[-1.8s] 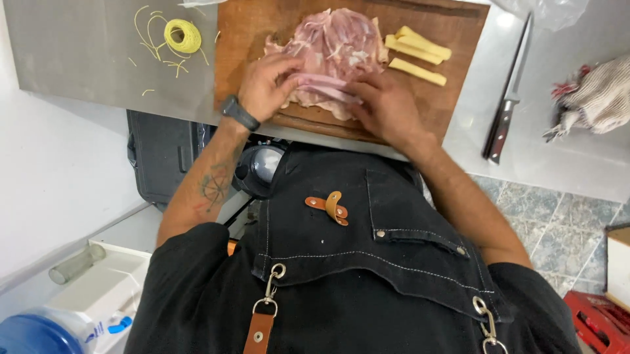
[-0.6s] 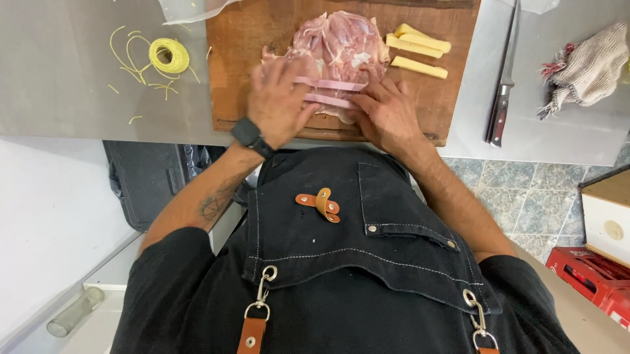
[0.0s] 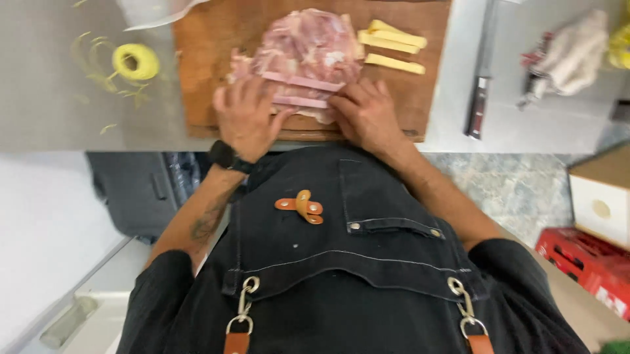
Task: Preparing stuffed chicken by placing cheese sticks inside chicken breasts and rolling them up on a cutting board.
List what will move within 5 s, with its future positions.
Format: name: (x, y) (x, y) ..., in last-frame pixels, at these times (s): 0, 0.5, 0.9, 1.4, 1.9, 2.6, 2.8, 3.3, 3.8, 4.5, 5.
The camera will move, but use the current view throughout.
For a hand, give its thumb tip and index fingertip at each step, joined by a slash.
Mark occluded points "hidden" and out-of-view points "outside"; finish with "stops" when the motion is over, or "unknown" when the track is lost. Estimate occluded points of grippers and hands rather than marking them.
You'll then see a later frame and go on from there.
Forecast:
yellow cheese stick: (395, 64) (393, 70) (323, 99) stops
yellow cheese stick: (389, 43) (389, 43) (389, 43) (389, 43) (383, 51) (362, 83) (375, 94) stops
yellow cheese stick: (400, 37) (400, 37) (400, 37) (396, 31) (396, 43) (379, 55) (379, 54) (293, 92) (279, 88) (297, 98) (290, 99)
left hand: (296, 108)/(276, 86) (277, 80)/(277, 73) (295, 106)/(284, 91) (281, 89)/(271, 66) (248, 87)/(242, 72) (264, 93)/(261, 77) (269, 88)/(268, 73) (284, 100)/(284, 79) (262, 84)/(263, 75) (296, 111)/(291, 89) (283, 93)/(269, 62)
right hand: (335, 108)/(336, 101) (403, 78)/(403, 71) (327, 107)/(332, 89) (388, 52)/(393, 39) (404, 55)/(410, 47) (372, 84)/(369, 79) (393, 65)/(397, 49) (304, 103)/(305, 91) (302, 98)/(299, 87) (326, 103)/(324, 79) (387, 44)/(393, 45)

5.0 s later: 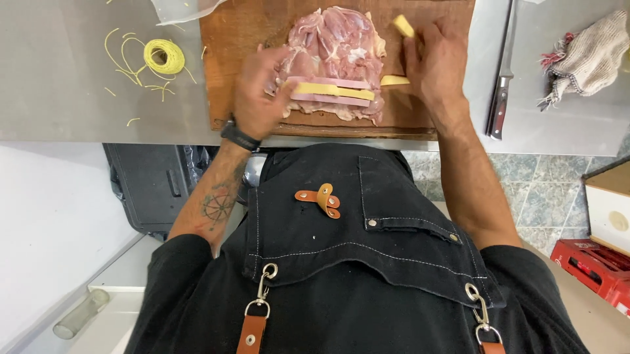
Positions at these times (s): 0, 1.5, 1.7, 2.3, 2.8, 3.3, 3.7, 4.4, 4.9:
yellow cheese stick: (400, 81) (400, 81) (401, 86) (306, 95) (310, 95) (306, 83) (306, 83) (306, 83) hidden
yellow cheese stick: (408, 29) (353, 83) (353, 83) (345, 85) (339, 88) (350, 83) stops
left hand: (305, 85)/(293, 55) (315, 93)/(314, 75) (275, 77)/(273, 65) (307, 97)/(302, 84) (314, 99)/(309, 83) (245, 83)/(244, 72) (296, 108)/(283, 105) (272, 91)/(281, 89) (300, 89)/(309, 76)
right hand: (407, 40)/(413, 41) (392, 88)/(383, 72) (416, 89)/(408, 78) (312, 105)/(317, 83) (339, 102)/(339, 87) (399, 88)/(396, 86) (354, 115)/(358, 100) (303, 102)/(321, 68) (312, 94)/(314, 67)

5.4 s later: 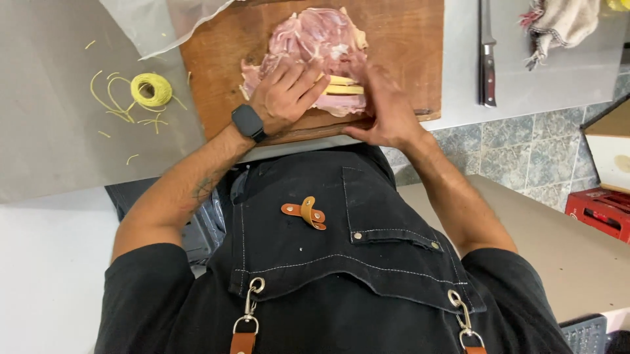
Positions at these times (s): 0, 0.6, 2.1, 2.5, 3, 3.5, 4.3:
raw boneless chicken piece: (311, 61) (323, 53) (315, 51) (314, 47) (310, 50) (316, 53) (314, 57)
left hand: (313, 86)/(325, 75) (316, 74)/(320, 53) (309, 41)/(310, 44) (312, 35)/(290, 1) (329, 82)/(307, 37) (322, 79)/(316, 51) (330, 84)/(318, 56)
right hand: (342, 130)/(366, 57) (345, 95)/(369, 57) (337, 85)/(340, 62) (313, 79)/(323, 41) (318, 71)/(324, 43) (327, 72)/(324, 45) (342, 66)/(337, 57)

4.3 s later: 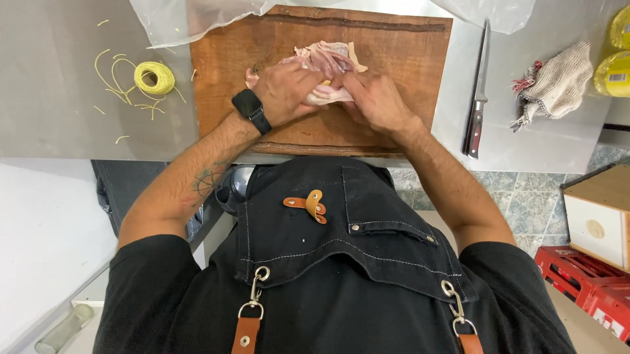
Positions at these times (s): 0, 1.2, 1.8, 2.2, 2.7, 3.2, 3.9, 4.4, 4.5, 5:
raw boneless chicken piece: (317, 79) (308, 71) (308, 71) (313, 69) (311, 69) (320, 69) (325, 65) (330, 69) (329, 62) (329, 61)
left hand: (327, 108)/(320, 80) (294, 19)/(294, 6) (320, 96)/(300, 60) (309, 85)/(288, 73) (294, 54)/(289, 58) (306, 51)/(305, 28) (341, 88)/(323, 46) (338, 101)/(319, 57) (340, 96)/(319, 51) (339, 93)/(333, 32)
right hand: (341, 94)/(338, 85) (321, 85)/(326, 54) (314, 90)/(322, 56) (331, 67)/(332, 64) (338, 63)/(337, 60) (332, 46)/(335, 48) (319, 94)/(331, 45) (333, 86)/(333, 55) (333, 81)/(333, 51) (358, 92)/(377, 40)

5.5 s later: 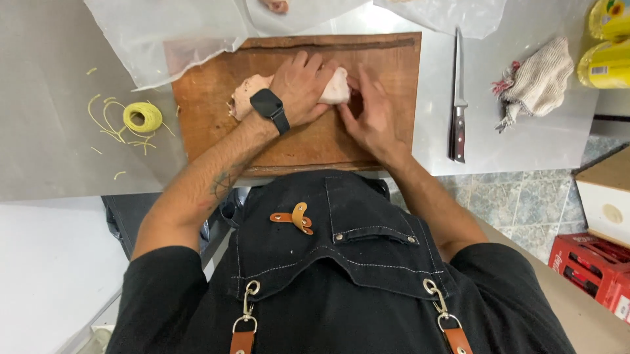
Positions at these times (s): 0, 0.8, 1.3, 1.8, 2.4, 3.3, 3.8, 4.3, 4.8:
raw boneless chicken piece: (293, 90) (287, 97) (246, 112) (265, 106) (260, 103) (248, 102) (249, 99) (253, 99) (241, 112)
left hand: (330, 105)/(332, 63) (343, 103)/(333, 69) (239, 130)/(226, 119) (243, 87)/(249, 104) (225, 89)/(226, 77) (248, 82)/(247, 83) (223, 82)/(222, 85) (229, 79)/(242, 84) (124, 225)/(118, 228)
right hand: (339, 104)/(360, 64) (354, 88)/(350, 71) (263, 124)/(237, 80) (262, 118)/(244, 79) (265, 128)/(242, 70) (235, 119)/(247, 86) (250, 117)/(248, 82) (253, 119)/(251, 80) (245, 117)/(245, 87)

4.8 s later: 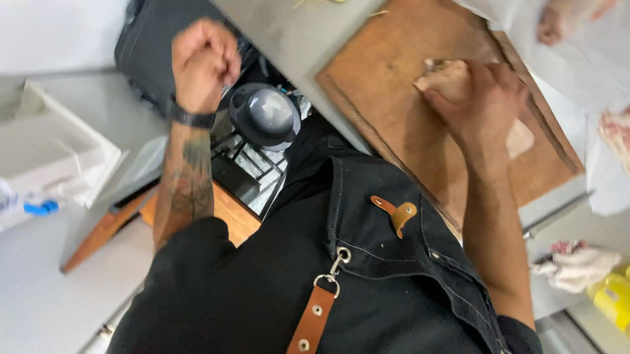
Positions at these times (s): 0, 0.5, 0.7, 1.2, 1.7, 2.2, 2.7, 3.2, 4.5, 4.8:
raw boneless chicken piece: (474, 106) (440, 118) (447, 139) (447, 139) (447, 139) (447, 139) (447, 139) (447, 139) (474, 86) (476, 83)
black trash bin lid: (167, 44) (167, 44) (167, 44) (172, 22) outside outside outside stops
left hand: (232, 60)/(225, 57) (194, 120)/(187, 99) (172, 128)/(177, 111) (212, 208)/(220, 207) (201, 143)/(214, 159) (133, 14)/(180, 22) outside outside (442, 43)/(429, 32) (441, 29)/(429, 23)
right hand: (427, 89)/(461, 69) (420, 96)/(462, 62) (335, 100)/(350, 69) (220, 92)/(210, 68) (438, 7)/outside outside (528, 59)/(589, 13) (478, 143)/(492, 130) (434, 73)/(437, 75) (434, 73)/(439, 70)

